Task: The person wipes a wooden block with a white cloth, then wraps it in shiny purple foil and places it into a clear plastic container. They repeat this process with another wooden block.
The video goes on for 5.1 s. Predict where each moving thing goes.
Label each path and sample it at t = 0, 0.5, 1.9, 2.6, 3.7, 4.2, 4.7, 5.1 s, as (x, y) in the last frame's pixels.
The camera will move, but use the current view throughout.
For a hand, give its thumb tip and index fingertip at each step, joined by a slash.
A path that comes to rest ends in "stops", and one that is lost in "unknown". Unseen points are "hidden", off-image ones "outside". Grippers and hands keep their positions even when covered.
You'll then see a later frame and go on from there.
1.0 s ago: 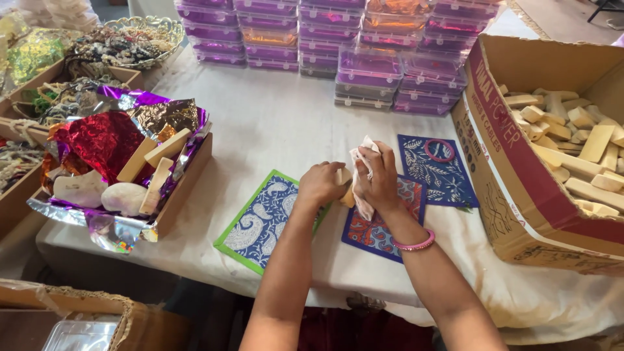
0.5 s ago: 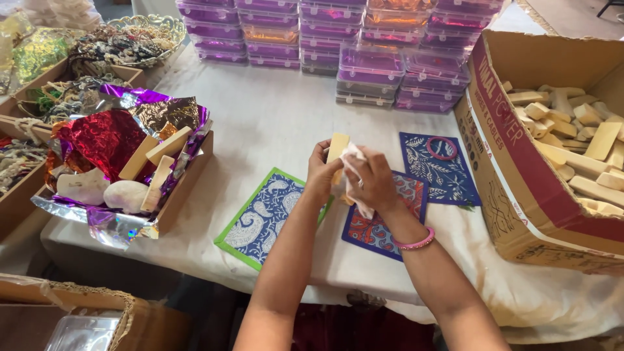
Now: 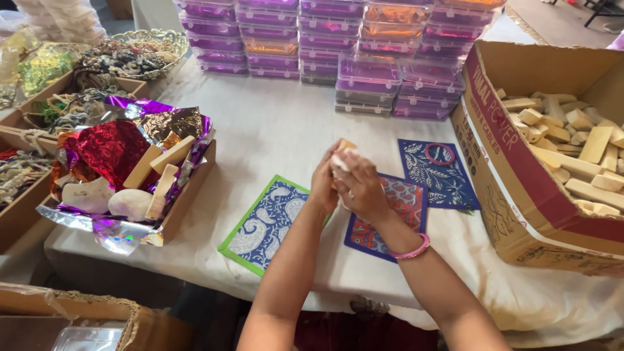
white cloth: (341, 171) (356, 161) (369, 196) (366, 188) (366, 189) (358, 182) (376, 181) (383, 176)
pale wooden block: (345, 149) hidden (317, 168) (317, 168) (317, 168) (339, 156) (356, 171) (359, 182)
pale wooden block: hidden hidden (361, 186) (355, 178) (350, 200) (347, 211) stops
left hand: (338, 153)/(345, 140) (347, 154)/(360, 148) (362, 163)/(370, 155) (362, 166)/(365, 158) (353, 172)/(353, 168) (341, 162)/(333, 147) (361, 173)/(354, 160) (366, 202)/(352, 172)
right hand: (341, 177)/(339, 162) (345, 168)/(347, 152) (374, 154)/(374, 139) (377, 147)/(374, 141) (365, 154)/(366, 147) (348, 163)/(351, 146) (398, 144)/(397, 141) (403, 143)/(401, 140)

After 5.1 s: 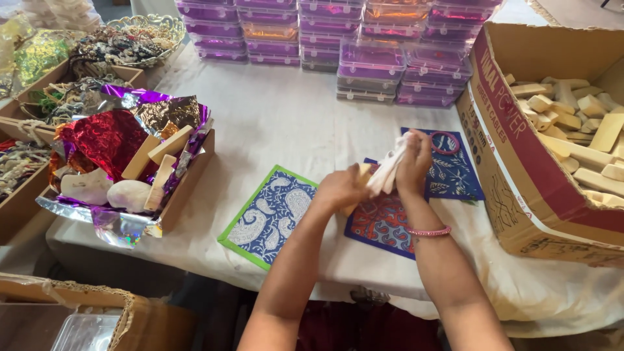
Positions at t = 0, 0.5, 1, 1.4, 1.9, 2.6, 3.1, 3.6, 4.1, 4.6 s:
white cloth: (387, 169) (365, 149) (364, 151) (370, 155) (356, 166) (368, 153) (359, 145) (352, 169) (383, 165) (380, 142)
pale wooden block: (363, 175) (344, 173) (355, 171) (340, 146) (325, 140) (358, 177) (344, 165) (330, 154) (365, 188) (367, 191)
pale wooden block: (351, 205) (349, 180) (343, 166) (339, 154) (324, 149) hidden hidden hidden hidden hidden
left hand: (370, 195)/(356, 165) (351, 150)/(362, 149) (366, 183)/(365, 159) (345, 147)/(335, 140) (341, 144)/(330, 137) (355, 153)/(369, 152) (354, 151)/(369, 151) (327, 143)/(319, 135) (368, 160)/(374, 143) (369, 161)/(375, 151)
right hand: (407, 135)/(406, 132) (352, 155)/(354, 140) (360, 153)/(362, 139) (358, 151)/(371, 142) (353, 159)/(357, 150) (363, 152)/(361, 140) (348, 157)/(351, 142) (344, 163)/(351, 152) (388, 145)/(397, 134) (374, 151)/(373, 145)

